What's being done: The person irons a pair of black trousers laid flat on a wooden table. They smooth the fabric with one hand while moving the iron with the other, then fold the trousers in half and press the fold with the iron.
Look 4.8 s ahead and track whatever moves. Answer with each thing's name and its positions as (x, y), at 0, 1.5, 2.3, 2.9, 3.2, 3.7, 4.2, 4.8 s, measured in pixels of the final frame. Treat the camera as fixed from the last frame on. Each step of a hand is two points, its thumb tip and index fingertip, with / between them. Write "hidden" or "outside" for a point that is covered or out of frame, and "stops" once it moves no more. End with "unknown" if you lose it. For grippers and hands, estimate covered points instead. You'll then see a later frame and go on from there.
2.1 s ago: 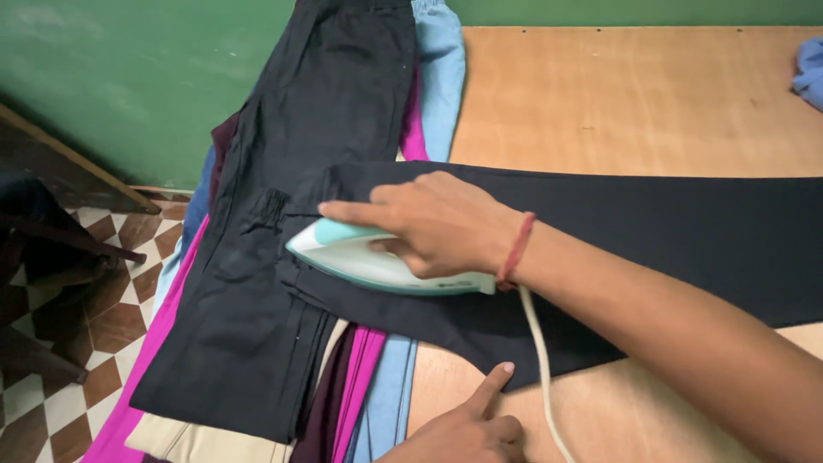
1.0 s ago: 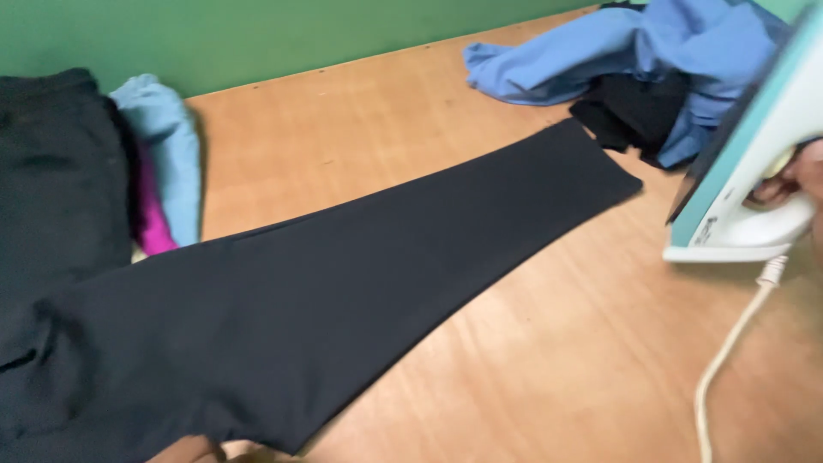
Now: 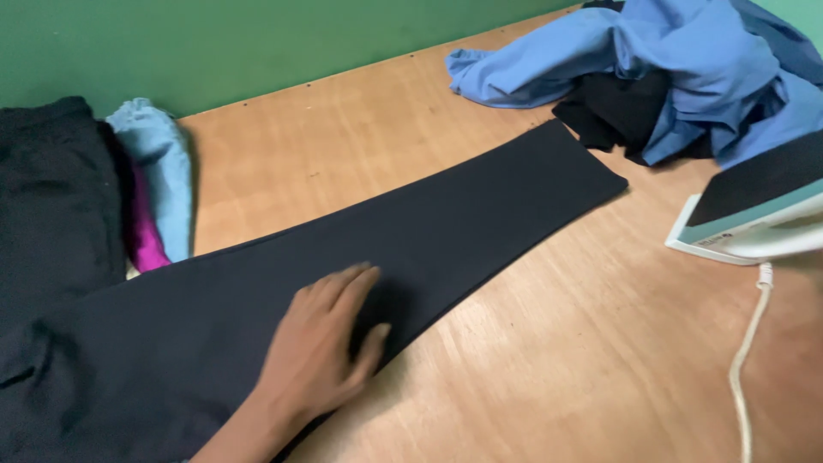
white and teal iron: (759, 208) (692, 238) stops
black trousers with belt loops: (270, 315) (297, 302) (283, 318) (291, 324) (290, 323) (263, 327) (256, 333) (252, 342)
left hand: (381, 328)/(371, 271) (418, 293)/(378, 231) (325, 244)/(332, 246) (293, 220)/(302, 220) (278, 224)/(292, 221) (252, 272)/(261, 280) (256, 285)/(237, 276) (283, 260)/(254, 238)
right hand: (792, 239)/(789, 227) (565, 132)/(582, 135) outside/(283, 420) (334, 331)/(349, 276) (357, 295)/(337, 249) (344, 300)/(327, 253) (355, 451)/(363, 383) (402, 362)/(413, 275)

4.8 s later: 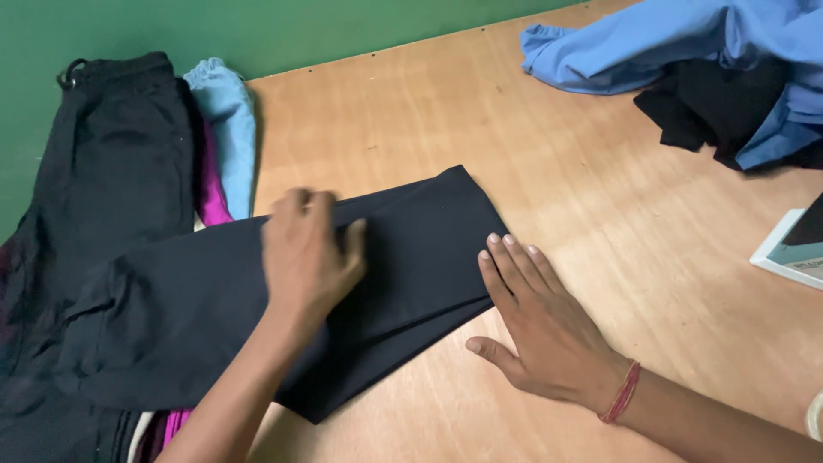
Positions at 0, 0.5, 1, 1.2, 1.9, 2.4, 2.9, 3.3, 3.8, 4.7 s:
white and teal iron: (796, 247) (796, 247) (796, 247) (796, 247) (796, 247) (796, 247) (796, 247) (796, 247) (790, 245) (501, 241)
black trousers with belt loops: (315, 302) (309, 292) (308, 291) (295, 296) stops
left hand: (360, 226)/(335, 202) (474, 168)/(452, 170) (464, 172)/(456, 157) (429, 161)/(438, 132) (463, 259)/(450, 186) (415, 284)/(386, 219) (412, 286)/(377, 219) (413, 285)/(356, 217) (407, 286)/(352, 220) (423, 414)/(366, 325)
right hand: (469, 340)/(488, 255) (472, 338)/(497, 263) (475, 329)/(505, 277) (477, 329)/(506, 279) (480, 341)/(505, 285) (482, 336)/(504, 279) (476, 339)/(455, 263) (576, 307)/(599, 243) (618, 253)/(659, 227) (417, 242)/(470, 215)

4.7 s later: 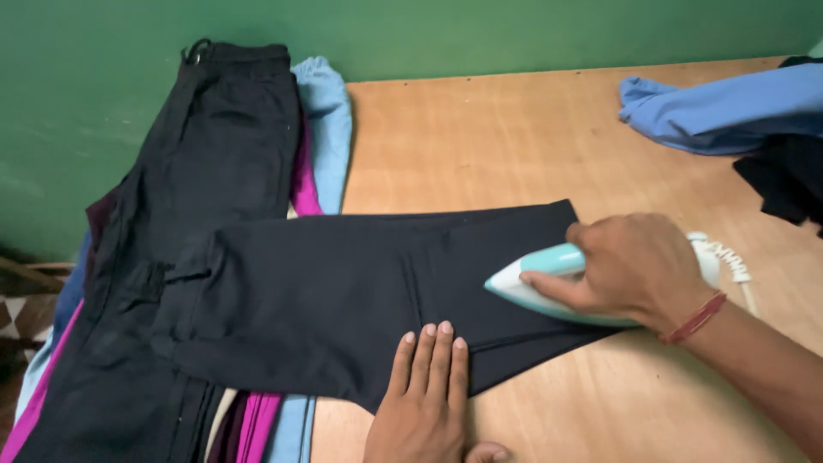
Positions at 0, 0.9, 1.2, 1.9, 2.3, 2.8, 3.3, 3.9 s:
white and teal iron: (592, 283) (622, 256) (609, 240) (507, 299) (542, 265) (533, 271) (489, 255) (629, 269)
left hand: (506, 449)/(449, 345) (511, 439)/(452, 341) (509, 442)/(452, 343) (476, 418)/(471, 375) (478, 420)/(471, 374) outside/(467, 364) outside/(465, 365) outside/(468, 360)
right hand: (532, 273)/(589, 254) (563, 252)/(619, 237) (557, 230)/(614, 218) (460, 331)/(508, 293) (485, 275)/(537, 250) (476, 281)/(531, 263) (421, 249)/(476, 240) (567, 255)/(628, 250)

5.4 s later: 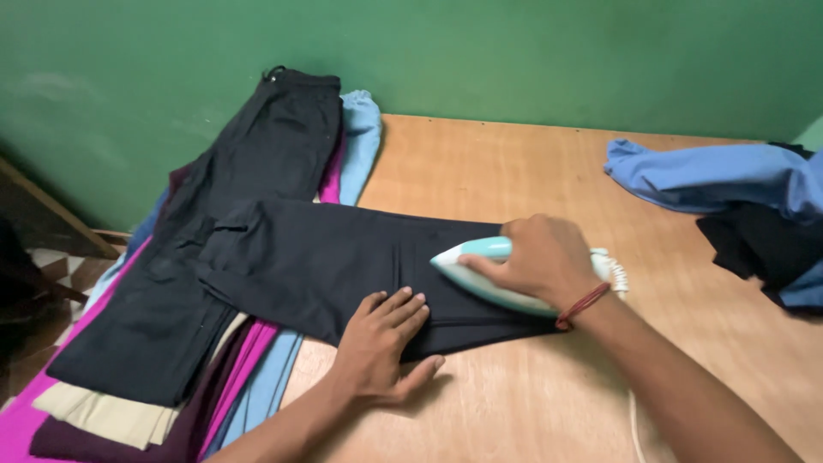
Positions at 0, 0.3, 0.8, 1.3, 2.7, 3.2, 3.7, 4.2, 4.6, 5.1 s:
white and teal iron: (514, 273) (466, 261) (467, 271) (466, 272) (581, 268) (580, 263) (585, 256) (599, 251) (585, 256) (512, 289)
left hand: (436, 362)/(420, 307) (436, 362)/(414, 314) (434, 369)/(411, 342) (432, 368)/(412, 331) (400, 323)/(399, 308) (408, 326)/(400, 308) (394, 316)/(385, 316) (396, 264)/(374, 267) (397, 247)/(385, 257) (447, 301)/(411, 239)
right hand: (464, 262)/(520, 257) (413, 250)/(463, 247) (421, 281)/(468, 263) (424, 278)/(464, 260) (544, 242)/(575, 240) (545, 235)/(577, 236) (558, 223)/(587, 226) (575, 217)/(608, 217) (553, 224)/(586, 227) (495, 282)/(491, 243)

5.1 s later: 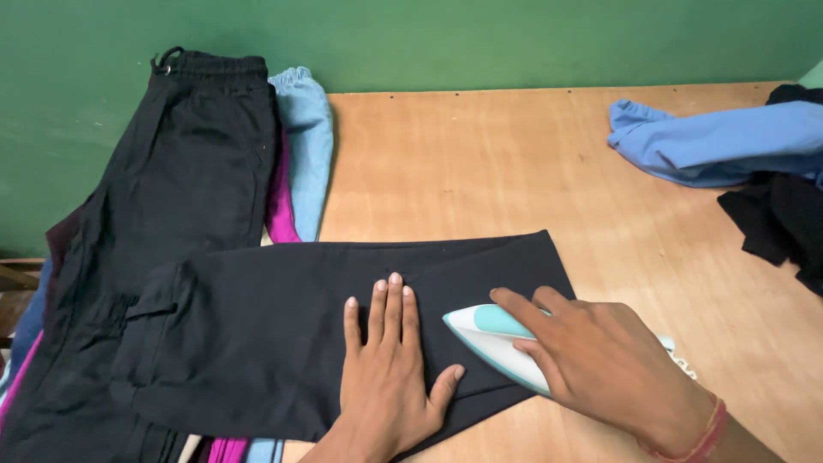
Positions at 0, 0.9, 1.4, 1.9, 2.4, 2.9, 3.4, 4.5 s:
white and teal iron: (540, 354) (621, 345) (576, 347) (587, 327) (656, 344) (568, 291) (586, 303) (582, 342)
left hand: (458, 368)/(401, 292) (478, 383)/(400, 289) (496, 365)/(435, 284) (494, 360)/(434, 280) (495, 367)/(434, 286) stops
right hand: (518, 346)/(503, 288) (595, 296)/(582, 249) (553, 300)/(538, 251) (568, 281)/(550, 236) (630, 291)/(618, 246) (551, 245)/(541, 204) (569, 255)/(556, 215) (554, 294)/(543, 249)

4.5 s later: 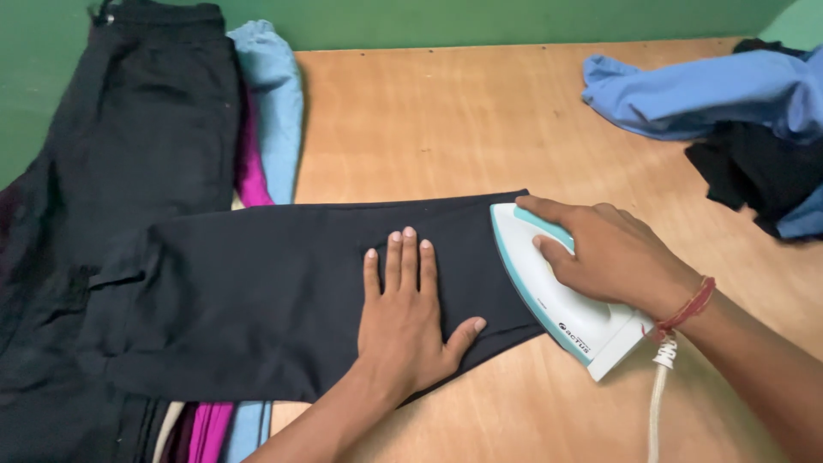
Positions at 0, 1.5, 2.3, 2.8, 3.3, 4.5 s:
white and teal iron: (566, 286) (569, 237) (575, 205) (582, 189) (552, 177) (531, 177)
left hand: (480, 320)/(418, 244) (474, 319)/(393, 251) stops
right hand: (538, 241)/(525, 199) (516, 230)/(571, 222) (521, 201)/(575, 191) (520, 182)/(580, 174) (502, 175)/(556, 165) (479, 176)/(529, 165)

